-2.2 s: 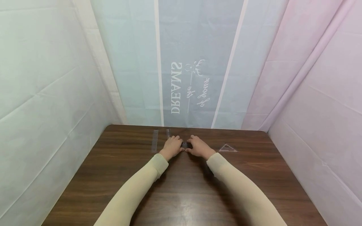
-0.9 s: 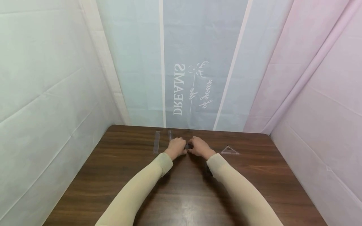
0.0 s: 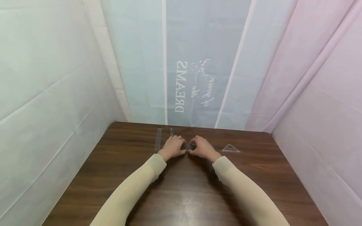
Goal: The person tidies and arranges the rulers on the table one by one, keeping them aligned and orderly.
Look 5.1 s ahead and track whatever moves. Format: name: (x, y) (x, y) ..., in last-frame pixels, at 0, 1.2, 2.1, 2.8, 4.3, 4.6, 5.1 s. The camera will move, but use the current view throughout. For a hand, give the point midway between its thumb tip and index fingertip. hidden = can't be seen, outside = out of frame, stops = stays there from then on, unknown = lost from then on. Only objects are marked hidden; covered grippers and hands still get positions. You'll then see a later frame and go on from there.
purple-tinted clear protractor: (188, 147) (179, 159) (170, 169) (162, 175) (150, 185) stops
left hand: (188, 148) (180, 160) (170, 170) (161, 175) (149, 186) stops
right hand: (192, 149) (185, 161) (176, 171) (168, 177) (157, 188) stops

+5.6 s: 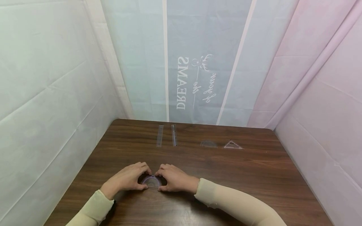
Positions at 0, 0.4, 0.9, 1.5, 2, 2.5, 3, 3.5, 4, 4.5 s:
left hand: (151, 183) (151, 182) (152, 178) (161, 167) (174, 161) (184, 150) (194, 147) (201, 146) (206, 145) (210, 145)
right hand: (158, 185) (158, 185) (159, 183) (169, 172) (184, 164) (198, 155) (209, 148) (213, 145) stops

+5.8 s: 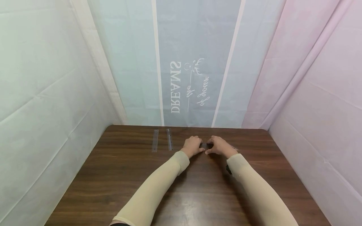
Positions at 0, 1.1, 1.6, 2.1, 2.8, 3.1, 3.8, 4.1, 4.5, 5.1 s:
clear gray protractor: (204, 146) (204, 146) (204, 147) (202, 149) (196, 150) (193, 153) (185, 160) (181, 164) (179, 168) (174, 175)
left hand: (206, 148) (206, 148) (205, 148) (203, 151) (197, 152) (194, 155) (186, 162) (183, 166) (180, 169) (174, 176)
right hand: (209, 148) (210, 149) (210, 149) (208, 153) (202, 153) (199, 157) (191, 163) (188, 168) (186, 171) (181, 178)

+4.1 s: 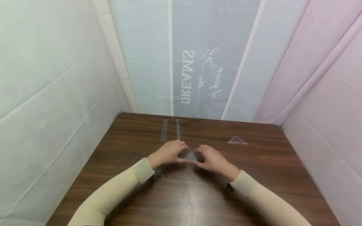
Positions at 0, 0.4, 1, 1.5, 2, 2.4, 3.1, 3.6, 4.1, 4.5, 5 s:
clear gray protractor: (191, 157) (189, 161) (183, 167) (181, 171) (180, 174) stops
left hand: (191, 158) (189, 161) (183, 167) (180, 171) (179, 175) stops
right hand: (197, 160) (194, 164) (189, 170) (188, 174) (187, 177) stops

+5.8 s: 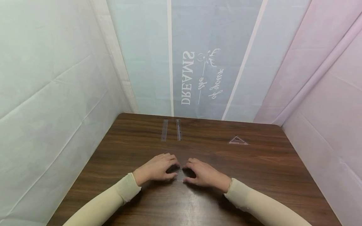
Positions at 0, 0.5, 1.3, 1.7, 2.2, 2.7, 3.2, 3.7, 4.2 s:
left hand: (180, 172) (180, 155) (177, 135) (180, 129) (179, 125) stops
right hand: (186, 177) (185, 164) (188, 148) (186, 142) (184, 140) stops

